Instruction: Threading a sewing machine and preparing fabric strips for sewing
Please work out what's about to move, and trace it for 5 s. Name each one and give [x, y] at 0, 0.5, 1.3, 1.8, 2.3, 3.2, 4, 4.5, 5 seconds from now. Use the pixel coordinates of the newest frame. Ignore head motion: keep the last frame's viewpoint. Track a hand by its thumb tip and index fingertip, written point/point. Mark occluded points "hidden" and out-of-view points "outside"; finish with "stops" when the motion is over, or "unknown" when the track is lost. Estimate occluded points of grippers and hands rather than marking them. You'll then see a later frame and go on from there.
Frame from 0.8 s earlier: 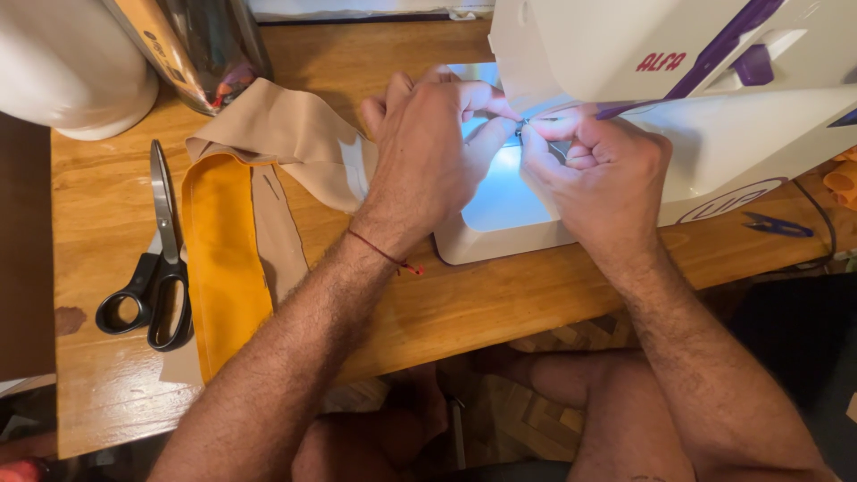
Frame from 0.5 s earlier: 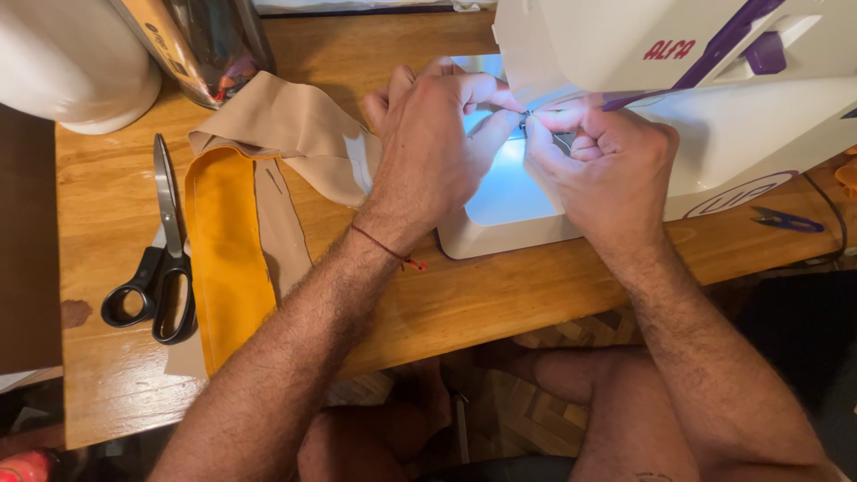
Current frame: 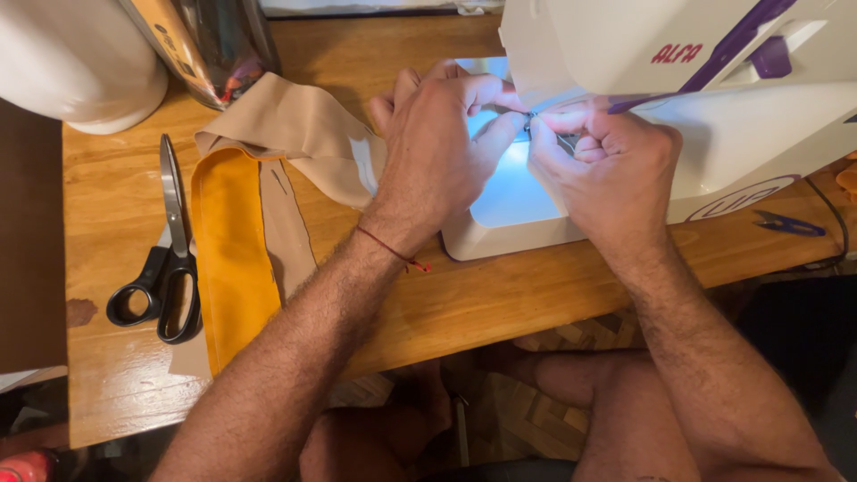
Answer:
thin sewing thread: [538, 112] [538, 111] [560, 156] [556, 169] [571, 159] [537, 131] [532, 135] stops
left hand: [515, 120]/[526, 113] [515, 118]/[521, 111] [512, 117]/[520, 110] [501, 120]/[512, 107] [545, 137]/[538, 127] [508, 118]/[502, 125] [494, 123]/[497, 133] stops
right hand: [548, 123]/[550, 129] [546, 120]/[550, 126] [589, 184]/[598, 184] [664, 276]/[686, 323] [611, 211]/[605, 189] [569, 129]/[629, 172] [561, 125]/[567, 122] stops

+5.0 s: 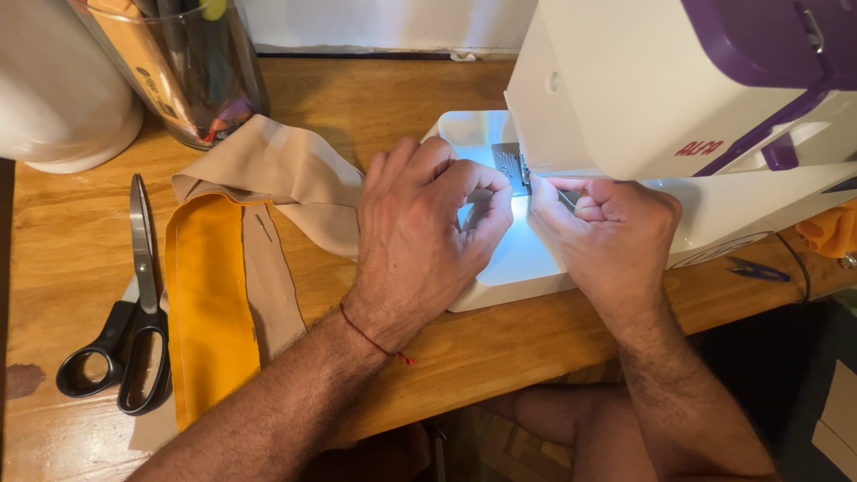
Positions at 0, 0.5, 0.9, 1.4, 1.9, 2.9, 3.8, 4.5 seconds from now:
thin sewing thread: [522, 195] [519, 195] [517, 194] [529, 177] [550, 174] [551, 175] [541, 174] [498, 148]
left hand: [488, 184]/[489, 199] [485, 185]/[483, 201] [484, 185]/[486, 198] [504, 174]/[499, 186] [518, 173]/[488, 191] [528, 171]/[488, 194] [530, 213]/[507, 201] [435, 114]/[435, 112]
right hand: [550, 179]/[553, 181] [549, 177]/[553, 191] [555, 182]/[610, 228] [544, 195]/[616, 214] [559, 197]/[618, 208] [558, 192]/[607, 206] [563, 175]/[572, 187] [587, 165]/[577, 121]

